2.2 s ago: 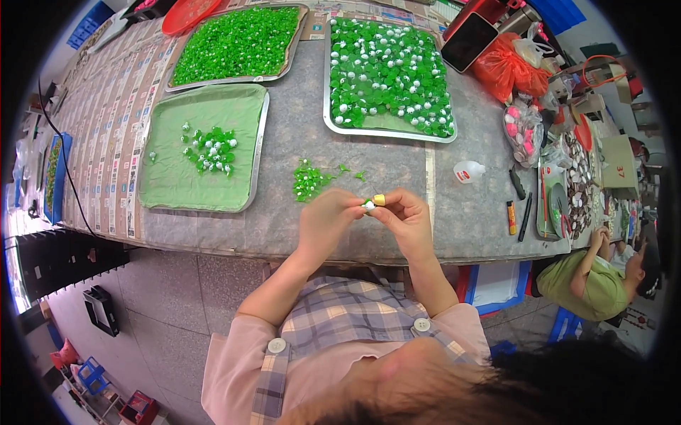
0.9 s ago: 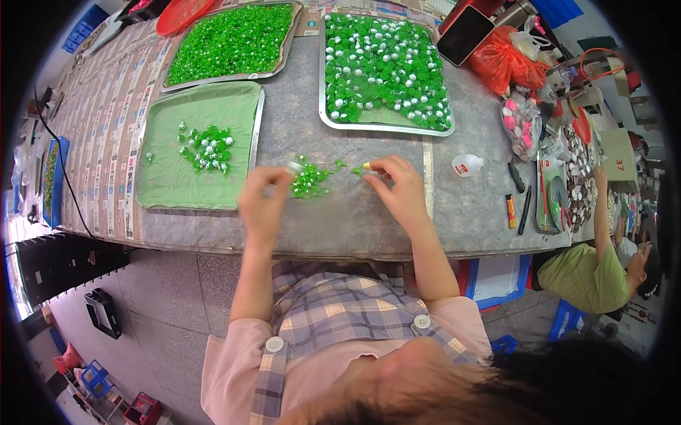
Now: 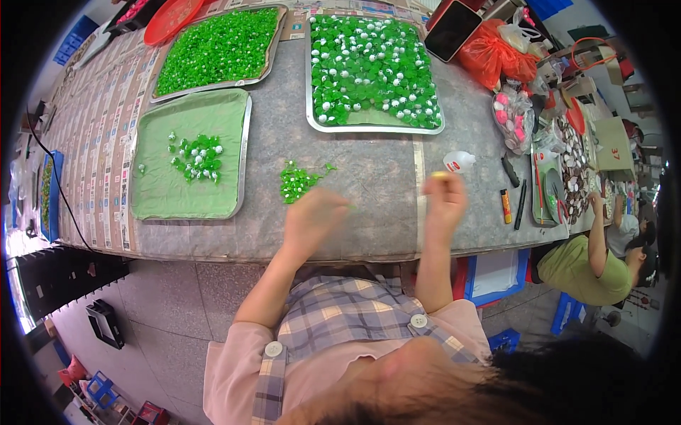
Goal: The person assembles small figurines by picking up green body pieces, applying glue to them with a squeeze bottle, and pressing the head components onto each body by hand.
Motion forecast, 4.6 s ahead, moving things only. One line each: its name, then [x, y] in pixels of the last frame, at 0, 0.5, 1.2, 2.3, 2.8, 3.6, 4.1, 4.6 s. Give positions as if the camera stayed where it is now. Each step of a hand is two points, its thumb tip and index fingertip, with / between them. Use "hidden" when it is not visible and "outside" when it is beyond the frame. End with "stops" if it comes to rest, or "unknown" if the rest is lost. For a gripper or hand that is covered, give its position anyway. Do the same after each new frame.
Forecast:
white squeeze glue bottle: [459, 161] [453, 167] [407, 209] [415, 206] [406, 207] [464, 163] [460, 167] [460, 167]
small green body piece: [350, 209] [335, 197] [335, 201] [333, 199] [333, 195] [334, 191] [326, 190] [324, 192]
left hand: [341, 207]/[341, 200] [328, 194]/[329, 191] [330, 197]/[332, 194] [328, 195]/[332, 193] [329, 196]/[329, 188] [327, 193]/[328, 185] [321, 191]/[322, 185] [317, 193]/[319, 187]
right hand: [430, 178]/[438, 174] [442, 170]/[450, 158] [400, 222]/[419, 198] [408, 212]/[425, 195] [398, 211]/[415, 197] [458, 162]/[469, 150] [405, 127]/[409, 113] [373, 130]/[374, 111]

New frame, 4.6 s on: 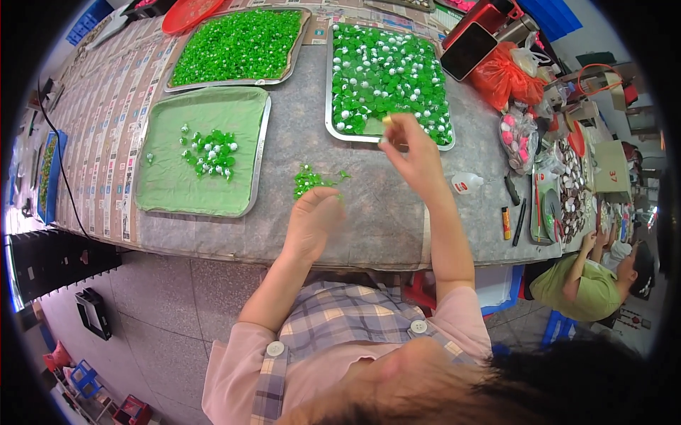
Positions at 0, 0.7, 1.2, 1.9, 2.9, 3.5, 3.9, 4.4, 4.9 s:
white squeeze glue bottle: [465, 183] [465, 183] [465, 183] [465, 183] [465, 183] [465, 183] [465, 183] [465, 183] [447, 199]
small green body piece: [340, 198] [364, 209] [360, 206] [367, 209] [371, 215] hidden hidden hidden hidden
white and green figurine head: [385, 130] [372, 209] [373, 206] [373, 212] [376, 214] [259, 155] hidden hidden hidden
small green body piece: [344, 174] [344, 174] [344, 174] [344, 174] [344, 174] [344, 174] [351, 200] [341, 191] [349, 202]
left hand: [332, 198]/[334, 192] [357, 209]/[358, 203] [351, 204]/[353, 198] [363, 214]/[360, 208] [367, 218]/[365, 212] [261, 167]/[253, 160] [337, 202]/[341, 192] [336, 192]/[343, 182] [340, 200]/[344, 195]
right hand: [390, 142]/[392, 124] [381, 210]/[377, 192] [376, 212]/[377, 197] [380, 215]/[380, 204] [383, 214]/[374, 205] [360, 177]/[358, 159] [360, 204]/[357, 177] [477, 185]/[493, 182] [437, 205]/[448, 188]

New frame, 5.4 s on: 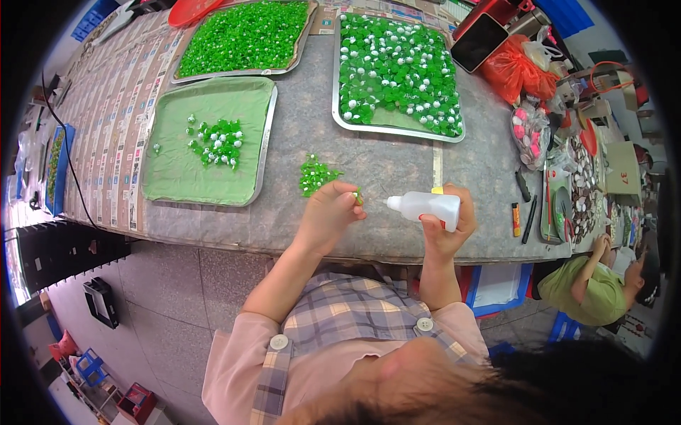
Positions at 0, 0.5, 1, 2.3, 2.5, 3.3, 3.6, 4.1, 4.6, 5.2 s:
white squeeze glue bottle: [428, 207] [424, 205] [429, 202] [484, 173] stops
small green body piece: [358, 198] [359, 196] [358, 194] [355, 189] [353, 188] [342, 185] [365, 193] [373, 211] [367, 198] [369, 201]
white and green figurine head: hidden hidden hidden hidden hidden [379, 117] [371, 187] [376, 201] stops
left hand: [350, 192]/[353, 188] [351, 191]/[355, 190] [351, 190]/[356, 190] [348, 187]/[351, 181] [345, 186]/[348, 178] [333, 185]/[337, 179] [359, 191]/[363, 185] [365, 214]/[368, 206] [356, 196]/[356, 192] [360, 202]/[361, 197]
right hand: [421, 219]/[440, 196] [416, 214]/[437, 194] [423, 210]/[443, 190] [479, 173]/[488, 162] [479, 174]/[489, 163] [381, 119]/[384, 108] [376, 191]/[380, 180] [385, 201]/[376, 195] stops

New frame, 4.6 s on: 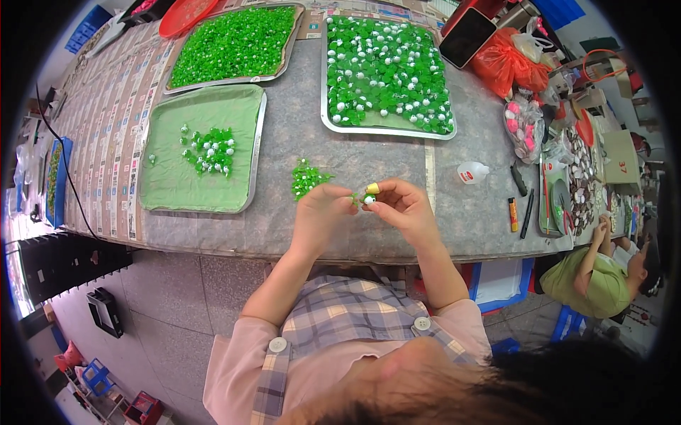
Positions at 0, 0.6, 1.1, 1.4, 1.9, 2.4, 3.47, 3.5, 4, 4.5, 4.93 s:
white squeeze glue bottle: [472, 172] [472, 172] [472, 172] [472, 172] [472, 172] [472, 172] [470, 173] [469, 174] [428, 204] [410, 207] [414, 203]
small green body piece: [358, 200] [360, 203] [367, 210] [368, 210] [361, 209] hidden hidden hidden hidden hidden hidden
small green body piece: hidden hidden [329, 177] [329, 177] [329, 177] [329, 177] [346, 192] [347, 193] [345, 200] stops
left hand: [347, 199]/[347, 194] [352, 204]/[352, 199] [364, 213]/[364, 208] [367, 213]/[366, 208] [356, 212]/[354, 207] [231, 166]/[220, 159] [338, 193]/[344, 183] [340, 194]/[345, 185] [339, 197]/[340, 194] stops
right hand: [373, 205]/[372, 192] [372, 205]/[370, 195] [378, 213]/[372, 198] [379, 210]/[371, 199] [373, 205]/[363, 199] [339, 175]/[332, 159] [458, 173]/[469, 165] [455, 173]/[466, 164] [419, 219]/[440, 194] [398, 213]/[423, 196] [407, 214]/[426, 191]

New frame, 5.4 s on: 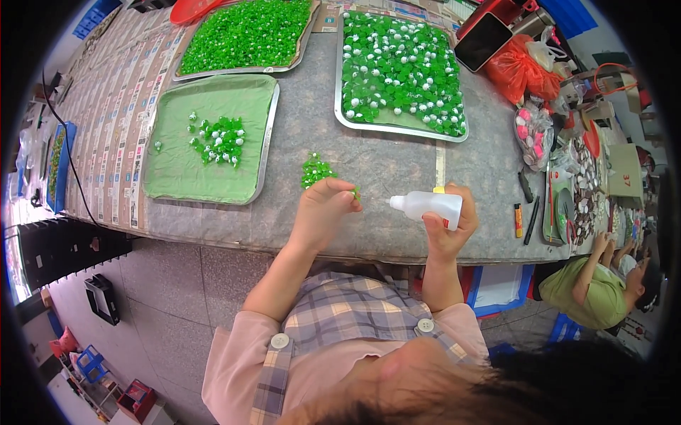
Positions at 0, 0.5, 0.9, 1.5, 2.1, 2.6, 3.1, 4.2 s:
white squeeze glue bottle: [430, 207] [430, 206] [487, 171] [483, 177] stops
small green body piece: [355, 193] [354, 192] [352, 191] [353, 189] [364, 203] [371, 206] stops
white and green figurine head: hidden hidden hidden hidden [377, 155] [378, 196] [380, 199] [380, 208]
right hand: [424, 216]/[441, 197] [425, 210]/[441, 195] [480, 172]/[492, 159] [407, 124]/[411, 113] [383, 156]/[378, 144] [386, 200]/[385, 187] [384, 205]/[383, 191] [387, 212]/[383, 200]

